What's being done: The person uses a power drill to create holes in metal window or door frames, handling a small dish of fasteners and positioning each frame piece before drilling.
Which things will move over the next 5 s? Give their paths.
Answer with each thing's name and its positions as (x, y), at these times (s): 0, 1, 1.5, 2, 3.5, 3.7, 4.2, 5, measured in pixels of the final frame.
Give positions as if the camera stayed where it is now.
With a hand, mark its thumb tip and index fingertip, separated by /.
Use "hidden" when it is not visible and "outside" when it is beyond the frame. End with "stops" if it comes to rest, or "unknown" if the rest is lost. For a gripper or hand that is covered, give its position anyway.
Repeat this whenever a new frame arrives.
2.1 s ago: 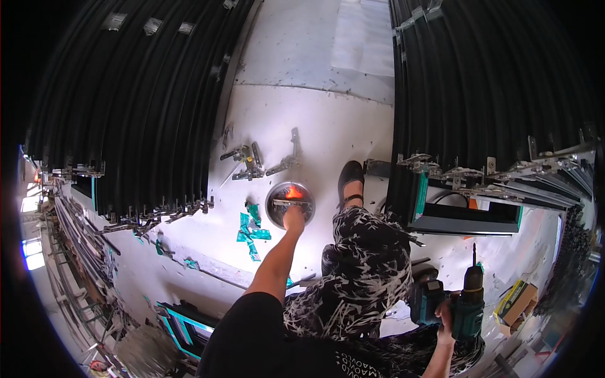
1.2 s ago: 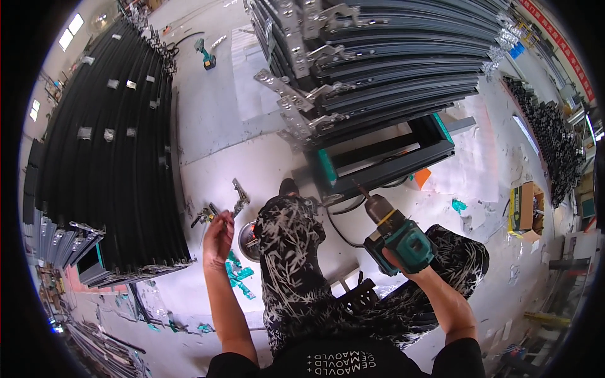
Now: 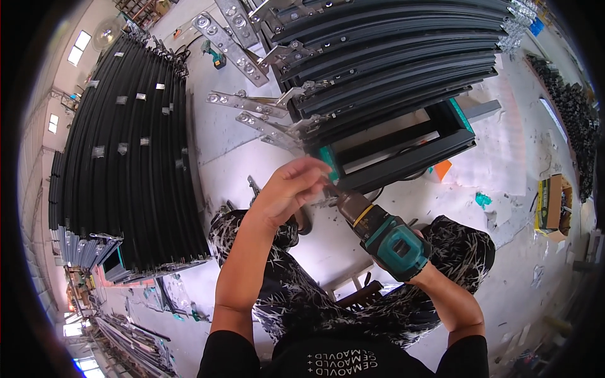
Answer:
teal and black cordless drill: (389, 241) (383, 238) (362, 184) (352, 185) (337, 182) stops
left hand: (319, 169)/(324, 170) (313, 158)/(327, 172) (335, 156)/(341, 170) (325, 157)/(331, 168) (340, 196)/(340, 197) (338, 194)/(340, 198) (339, 189)/(340, 193) (299, 170)/(308, 171)
right hand: (376, 257)/(375, 244) (369, 252)/(367, 237) (352, 204)/(355, 183) (344, 199)/(350, 177) (337, 199)/(352, 181) (338, 199)/(353, 179) (341, 196)/(354, 180) (341, 194)/(352, 174)

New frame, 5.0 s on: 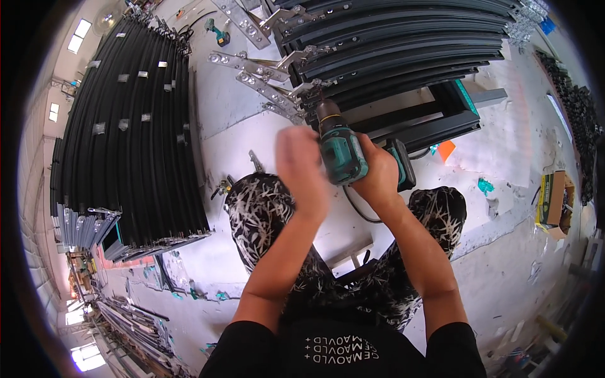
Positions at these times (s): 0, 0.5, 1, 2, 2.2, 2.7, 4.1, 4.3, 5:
teal and black cordless drill: (340, 151) (345, 154) (397, 196) (394, 206) (393, 206) (398, 152) (373, 130) (376, 128) (411, 202)
left hand: (301, 134)/(311, 136) (302, 153)/(313, 134) (302, 139)/(312, 142) (331, 133)/(333, 149) (332, 134)/(332, 149) (357, 113)/(371, 128) (370, 132)/(370, 130) (370, 128)/(370, 127) (335, 160)/(343, 147)
right hand: (344, 164)/(355, 143) (345, 165)/(355, 139) (380, 213)/(379, 202) (384, 226)/(383, 208) (382, 227)/(381, 209) (384, 171)/(384, 159) (364, 150)/(375, 144) (366, 150)/(378, 139) (390, 221)/(390, 208)

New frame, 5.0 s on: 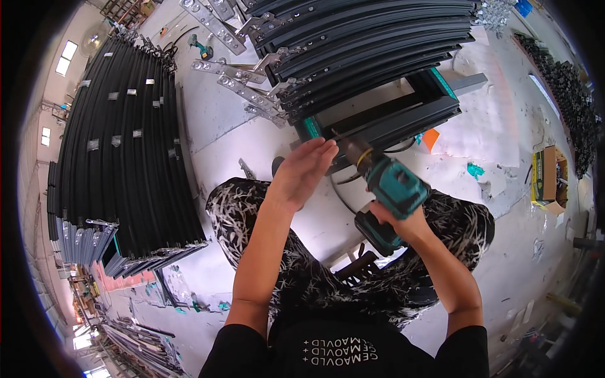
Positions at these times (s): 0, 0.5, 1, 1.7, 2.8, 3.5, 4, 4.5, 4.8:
teal and black cordless drill: (393, 184) (388, 206) (384, 210) (381, 212) (338, 157) (323, 151) (321, 149) stops
left hand: (316, 153)/(322, 141) (313, 158)/(318, 151) (315, 159)/(322, 150) (314, 157)/(321, 156) (301, 124)/(319, 125) (296, 125)/(311, 125) (295, 132)/(308, 132) (295, 131)/(307, 130) (290, 141)/(305, 137)
right hand: (375, 206)/(373, 192) (375, 226)/(373, 214) (373, 230)/(371, 216) (373, 230)/(370, 216) (338, 174)/(344, 154) (330, 162)/(334, 140) stops

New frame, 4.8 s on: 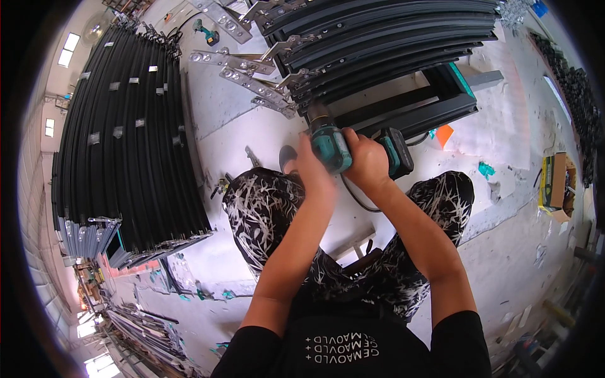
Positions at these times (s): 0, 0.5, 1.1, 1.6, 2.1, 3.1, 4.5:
teal and black cordless drill: (329, 145) (334, 147) (328, 146) (326, 147) (324, 146) (324, 141) (342, 172)
left hand: (299, 135)/(315, 131) (306, 143)/(322, 135) (304, 141)/(320, 130) (303, 141)/(317, 130) (302, 140)/(316, 131) (300, 134)/(313, 126) (272, 149)/(281, 154)
right hand: (341, 156)/(347, 137) (358, 147)/(359, 137) (355, 143)/(355, 133) (354, 143)/(353, 135) (353, 142)/(352, 136) (350, 147)/(347, 128) (343, 185)/(347, 164)

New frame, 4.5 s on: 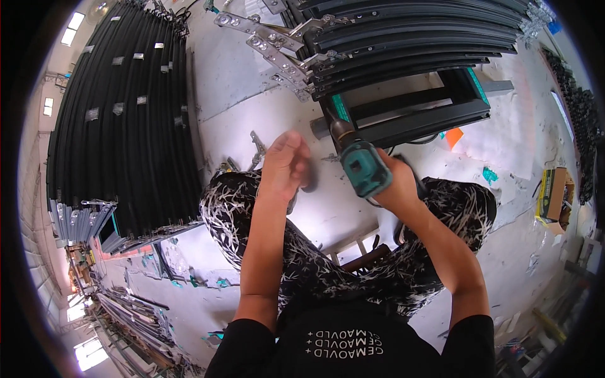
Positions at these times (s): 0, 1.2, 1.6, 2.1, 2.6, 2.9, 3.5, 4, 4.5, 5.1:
teal and black cordless drill: (362, 164) (401, 173) (384, 127) (388, 128) (385, 125) (383, 125) (377, 121) (378, 118) (439, 167) (431, 181)
left hand: (292, 134)/(301, 140) (346, 120)/(351, 118) (381, 101)/(378, 92) (384, 101)/(383, 93) (379, 98)/(375, 100) (376, 96)/(378, 99) (370, 91)/(374, 96) (368, 88)/(372, 94) (219, 192)/(224, 189) (298, 203)/(293, 199)
right hand: (362, 177)/(368, 157) (393, 190)/(397, 163) (395, 135)/(399, 111) (399, 138)/(401, 112) (393, 137)/(396, 112) (397, 134)/(401, 115) (399, 126)/(401, 115) (396, 128)/(399, 114) (417, 198)/(416, 177) (409, 203)/(413, 190)

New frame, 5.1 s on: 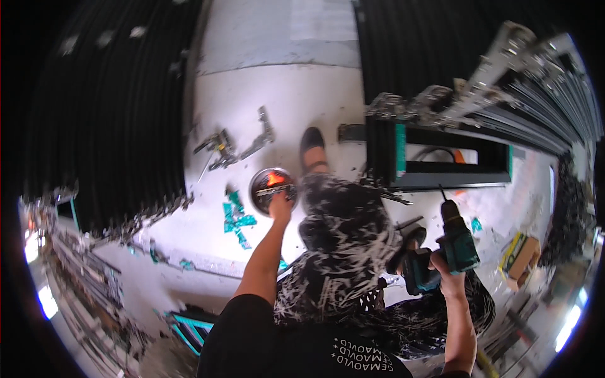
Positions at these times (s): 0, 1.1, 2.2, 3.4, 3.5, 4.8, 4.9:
teal and black cordless drill: (458, 244) (437, 266) (436, 263) (437, 285) (437, 286) (444, 222) (446, 207)
left hand: (291, 202)/(286, 195) (288, 192)/(296, 196) (247, 173)/(254, 176) (412, 213)/(411, 210) (413, 214)/(411, 211) (464, 184)/(454, 197) (466, 181)/(450, 192)
right hand: (433, 257)/(438, 245) (425, 279)/(430, 267) (421, 279)/(425, 267) (424, 294)/(431, 283) (424, 294)/(432, 285) (451, 227)/(461, 215) (453, 208)/(461, 197)

